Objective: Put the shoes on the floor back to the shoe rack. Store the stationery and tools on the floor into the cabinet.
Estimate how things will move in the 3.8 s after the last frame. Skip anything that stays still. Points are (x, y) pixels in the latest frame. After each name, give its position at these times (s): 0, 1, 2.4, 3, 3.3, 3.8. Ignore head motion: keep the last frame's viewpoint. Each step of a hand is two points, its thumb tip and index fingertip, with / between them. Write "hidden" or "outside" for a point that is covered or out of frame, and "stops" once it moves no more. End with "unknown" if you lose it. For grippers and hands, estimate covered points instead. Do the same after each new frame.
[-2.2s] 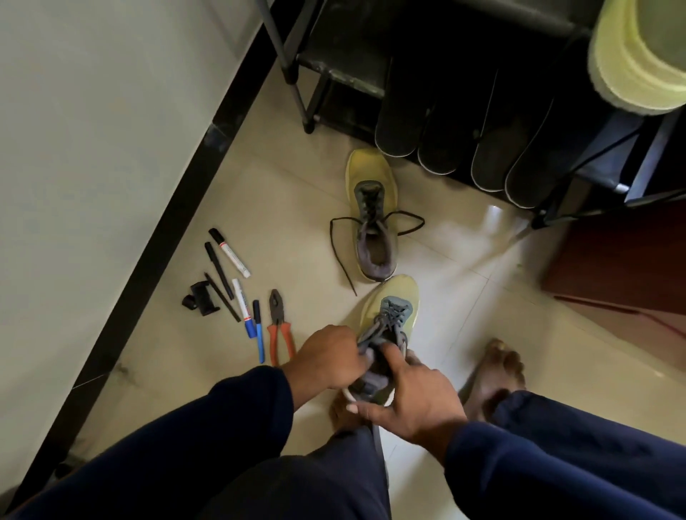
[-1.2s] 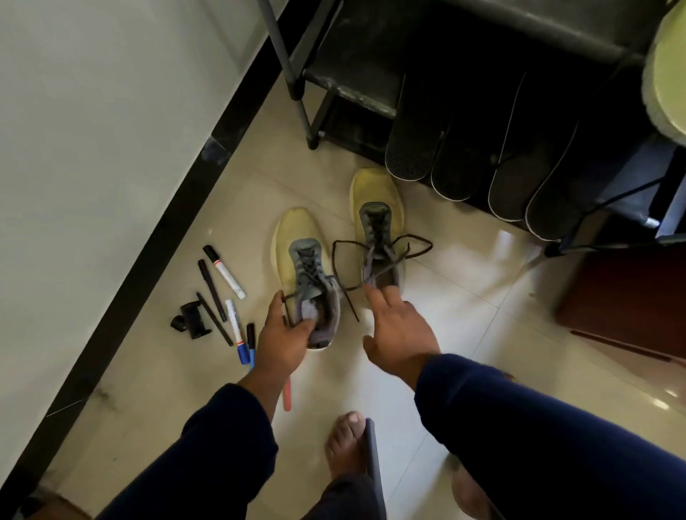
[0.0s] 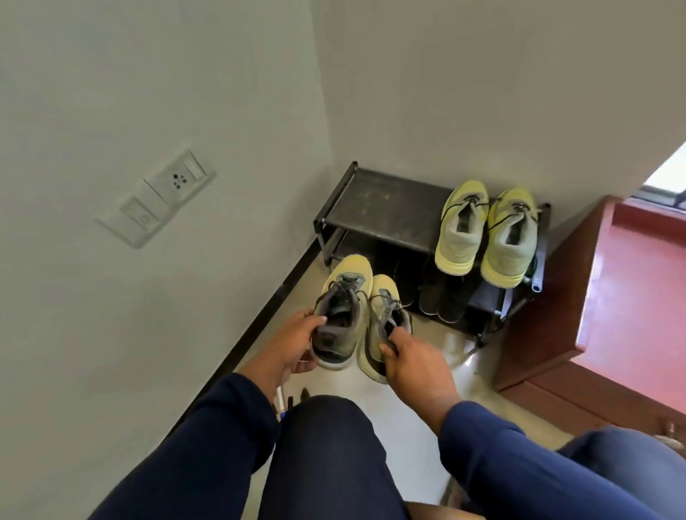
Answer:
yellow and dark gray sneaker: (343, 311) (381, 216) (377, 206) stops
yellow and dark gray sneaker: (384, 325) (418, 212) stops
left hand: (323, 318)/(328, 319) (364, 215)/(365, 214) (341, 264)/(326, 228) (255, 397)/(252, 383) (275, 406)/(263, 413) (285, 393)/(276, 405)
right hand: (382, 343)/(390, 350) (405, 225)/(407, 228) (405, 227)/(405, 225) (325, 367)/(334, 357) (314, 386)/(324, 380) (284, 370)/(294, 366)

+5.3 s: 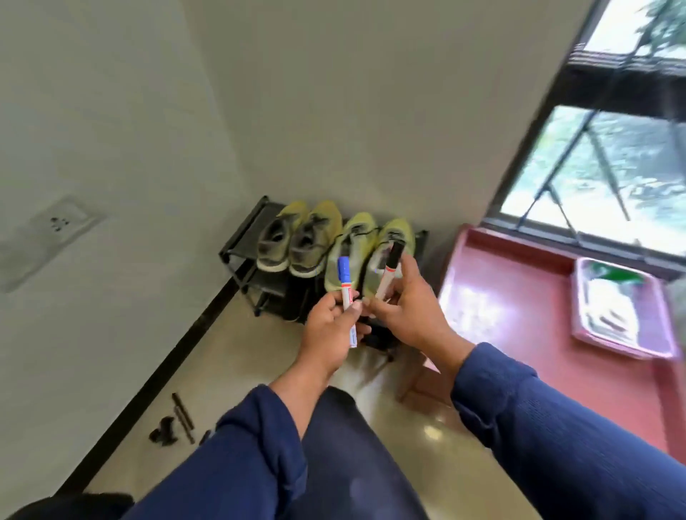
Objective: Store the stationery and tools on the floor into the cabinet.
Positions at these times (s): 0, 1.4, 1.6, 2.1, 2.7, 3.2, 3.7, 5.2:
white marker with blue cap: (347, 301) (470, 275) (472, 267) (460, 259) (462, 254) (460, 260) stops
white marker with black cap: (388, 272) (490, 276) (483, 265) (475, 263) (469, 257) (467, 262) stops
left hand: (356, 305)/(357, 298) (467, 285)/(466, 280) (462, 281)/(465, 268) (469, 281)/(465, 273) (458, 264)/(462, 263) (402, 306)/(398, 306) (125, 393)/(127, 401) (190, 423)/(184, 432)
right hand: (361, 301)/(382, 256) (478, 295)/(486, 292) (474, 283)/(482, 286) (472, 283)/(471, 270) (467, 280)/(463, 271) (473, 284)/(474, 266) (228, 291)/(231, 284) (204, 392)/(214, 393)

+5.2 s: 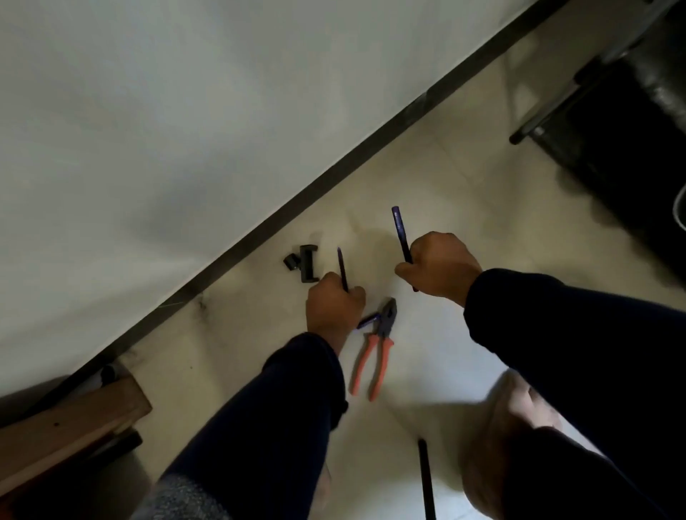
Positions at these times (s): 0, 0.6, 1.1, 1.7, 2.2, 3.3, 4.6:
dark capped pen: (404, 247) (391, 287) (491, 283) hidden hidden hidden hidden
thin black pencil: (343, 273) (338, 297) hidden hidden hidden hidden hidden
light blue pen with dark cap: (364, 323) (363, 325) (405, 290) hidden hidden hidden hidden
left hand: (355, 289)/(344, 296) (355, 327)/(349, 321) (405, 304)/(410, 318) unknown
right hand: (401, 267)/(417, 278) (393, 312)/(410, 319) (500, 325)/(506, 320) unknown

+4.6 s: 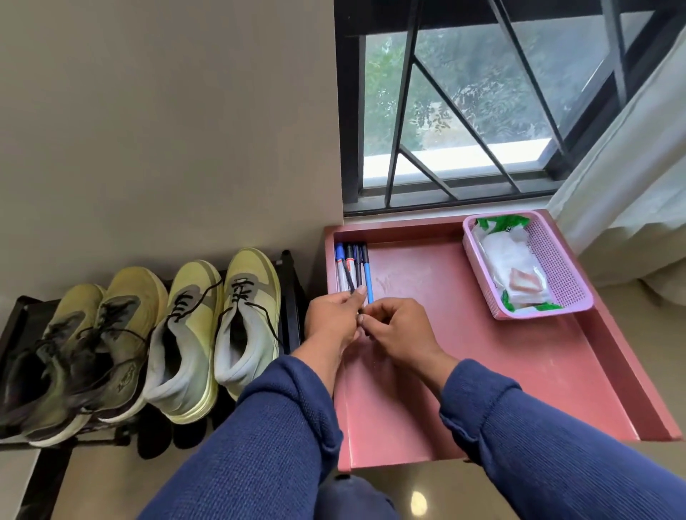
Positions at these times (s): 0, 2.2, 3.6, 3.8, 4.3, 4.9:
orange-handled pliers: outside outside outside outside (251, 318) (495, 289)
black phone holder clamp: outside outside outside outside (181, 385) (397, 357)

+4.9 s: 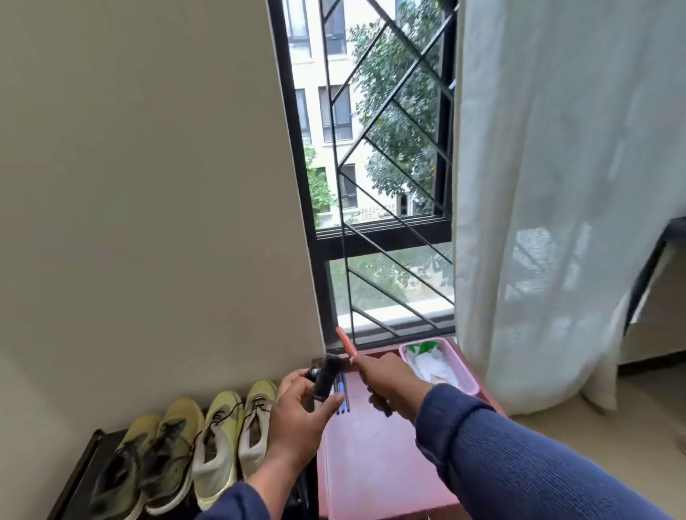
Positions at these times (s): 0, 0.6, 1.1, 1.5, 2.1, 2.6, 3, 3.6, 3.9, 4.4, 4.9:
orange-handled pliers: (350, 348) (355, 436) (337, 443) (336, 445) (339, 456) stops
black phone holder clamp: (325, 377) (315, 448) (305, 446) (307, 447) (332, 416) (362, 419) (364, 449) (364, 456) stops
left hand: (341, 398)/(327, 403) (329, 466)/(315, 474) (318, 464)/(303, 471) (321, 465)/(306, 472) (339, 439)/(330, 429) (331, 438)/(325, 410) (329, 436)/(332, 421) (329, 432)/(331, 422) (328, 432)/(332, 424) (338, 423)/(332, 422) outside
right hand: (355, 362)/(362, 380) (343, 434)/(357, 455) (327, 449)/(345, 457) (331, 451)/(345, 455) (342, 405)/(340, 408) (366, 432)/(368, 414) (378, 460)/(369, 441) (374, 470)/(369, 449) (369, 470)/(364, 448) (497, 487)/(500, 482) outside

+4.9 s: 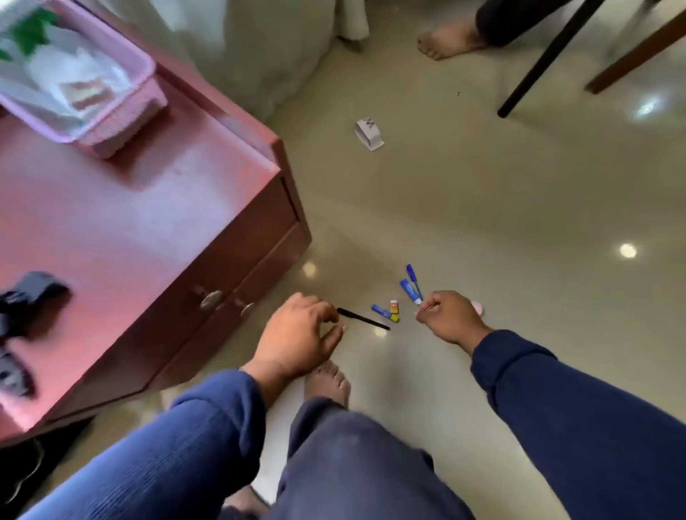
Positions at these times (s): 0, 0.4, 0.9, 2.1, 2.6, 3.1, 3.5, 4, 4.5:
slim black pen: (363, 318) (363, 318) (368, 317) (350, 302) (345, 310) (346, 299) (296, 318) outside outside
ballpoint pen with blue cap: (415, 282) (415, 282) (415, 282) (415, 282) (410, 281) (418, 285) (377, 254) outside outside
blue glue stick with white end: (411, 292) (411, 292) (411, 292) hidden (412, 297) (417, 299) (391, 285) (7, 211) outside
blue glue stick with yellow cap: (385, 313) (385, 313) (384, 299) (398, 281) (393, 279) (393, 279) (393, 279) hidden hidden
left hand: (341, 326)/(330, 325) (354, 324)/(353, 316) (354, 315)/(351, 311) (344, 311)/(340, 311) (339, 325)/(331, 326) (341, 314)/(334, 315) (298, 340)/(294, 338) outside outside
right hand: (417, 318)/(420, 318) (399, 324)/(398, 322) (393, 310)/(387, 298) (397, 297)/(401, 293) (412, 305)/(415, 302) (418, 307)/(418, 309) (382, 284)/(380, 290) outside/(42, 246) outside

